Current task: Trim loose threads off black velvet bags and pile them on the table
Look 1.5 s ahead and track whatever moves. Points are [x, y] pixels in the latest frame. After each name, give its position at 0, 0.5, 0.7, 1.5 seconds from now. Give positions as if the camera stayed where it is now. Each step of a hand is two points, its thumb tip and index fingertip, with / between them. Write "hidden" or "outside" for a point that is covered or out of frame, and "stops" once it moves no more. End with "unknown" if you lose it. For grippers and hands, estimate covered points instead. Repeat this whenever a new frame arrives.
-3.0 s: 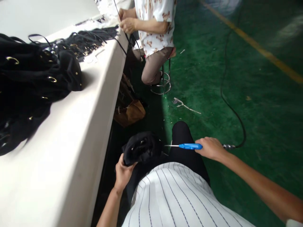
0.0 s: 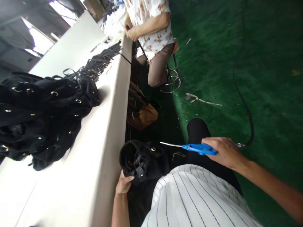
blue air blow gun: [199, 149] [188, 158] [180, 157] hidden
black velvet bag: hidden [153, 158] [160, 160] [152, 159]
right hand: [204, 147]/[208, 149] [195, 155]/[198, 157] [187, 153]/[188, 156] unknown

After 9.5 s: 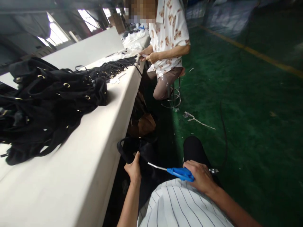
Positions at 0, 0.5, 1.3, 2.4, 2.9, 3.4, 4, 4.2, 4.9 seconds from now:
blue air blow gun: [180, 173] [186, 165] [179, 175] [195, 150] [177, 165] [168, 157] [165, 174] [167, 154] [182, 164]
black velvet bag: [141, 159] [140, 156] [131, 159] [145, 165] [148, 172] [148, 169] [146, 168] [150, 169] [145, 176]
left hand: [138, 152]/[134, 152] [139, 155]/[134, 156] [129, 153]/[122, 154] [143, 170]/[145, 165] [151, 178]/[157, 177] [161, 175]/[160, 179] [161, 175]/[161, 179] [161, 179]/[160, 184] [149, 194]/[153, 190]
right hand: [187, 173]/[185, 173] [192, 165]/[192, 167] [187, 169]/[189, 171] [200, 154]/[202, 156] [183, 168]/[185, 171] [174, 160]/[176, 162] [171, 166]/[173, 168] [173, 156]/[175, 158] [189, 161]/[191, 164]

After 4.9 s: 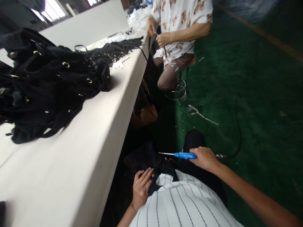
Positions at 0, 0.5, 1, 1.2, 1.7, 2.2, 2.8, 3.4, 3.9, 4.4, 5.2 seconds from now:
blue air blow gun: [185, 156] [178, 150] [186, 154] [181, 151] [184, 158] [194, 162] [198, 146] [205, 152] [203, 151] [205, 163] [212, 174]
black velvet bag: [148, 164] [150, 163] [151, 162] [151, 163] [150, 162] [150, 161] [145, 157] [152, 152] [155, 153] [154, 156] [154, 159]
left hand: [151, 181]/[155, 177] [153, 180]/[158, 179] [154, 180]/[158, 180] [154, 179]/[158, 180] [153, 179]/[157, 181] [153, 178]/[158, 178] [144, 159]/[140, 155] [150, 145]/[146, 144] [151, 152]/[149, 149] [147, 154]/[146, 150] [150, 167]/[159, 162]
right hand: [193, 153]/[195, 156] [185, 149]/[187, 150] [192, 153]/[194, 155] [187, 150]/[189, 152] [191, 155]/[194, 157] [203, 159]/[205, 161] [204, 150]/[206, 152] [208, 154]/[209, 157] [208, 154]/[209, 157] [210, 164]/[210, 166] [222, 171]/[221, 174]

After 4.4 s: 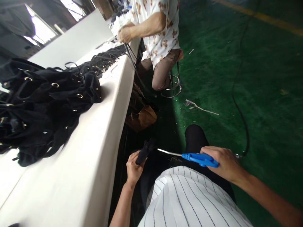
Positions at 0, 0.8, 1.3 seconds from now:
blue air blow gun: [200, 160] [210, 169] [208, 160]
left hand: [145, 157]/[143, 153] [149, 170]/[157, 164] [149, 170]/[157, 163]
right hand: [205, 159]/[205, 161] [219, 164]/[219, 168] [215, 159]/[216, 162]

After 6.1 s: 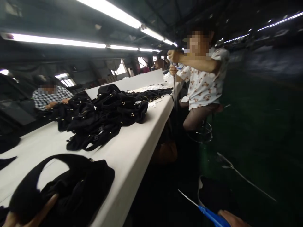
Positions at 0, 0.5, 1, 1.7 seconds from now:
blue air blow gun: hidden [215, 222] [241, 224] outside
black velvet bag: hidden hidden [148, 213] [160, 206]

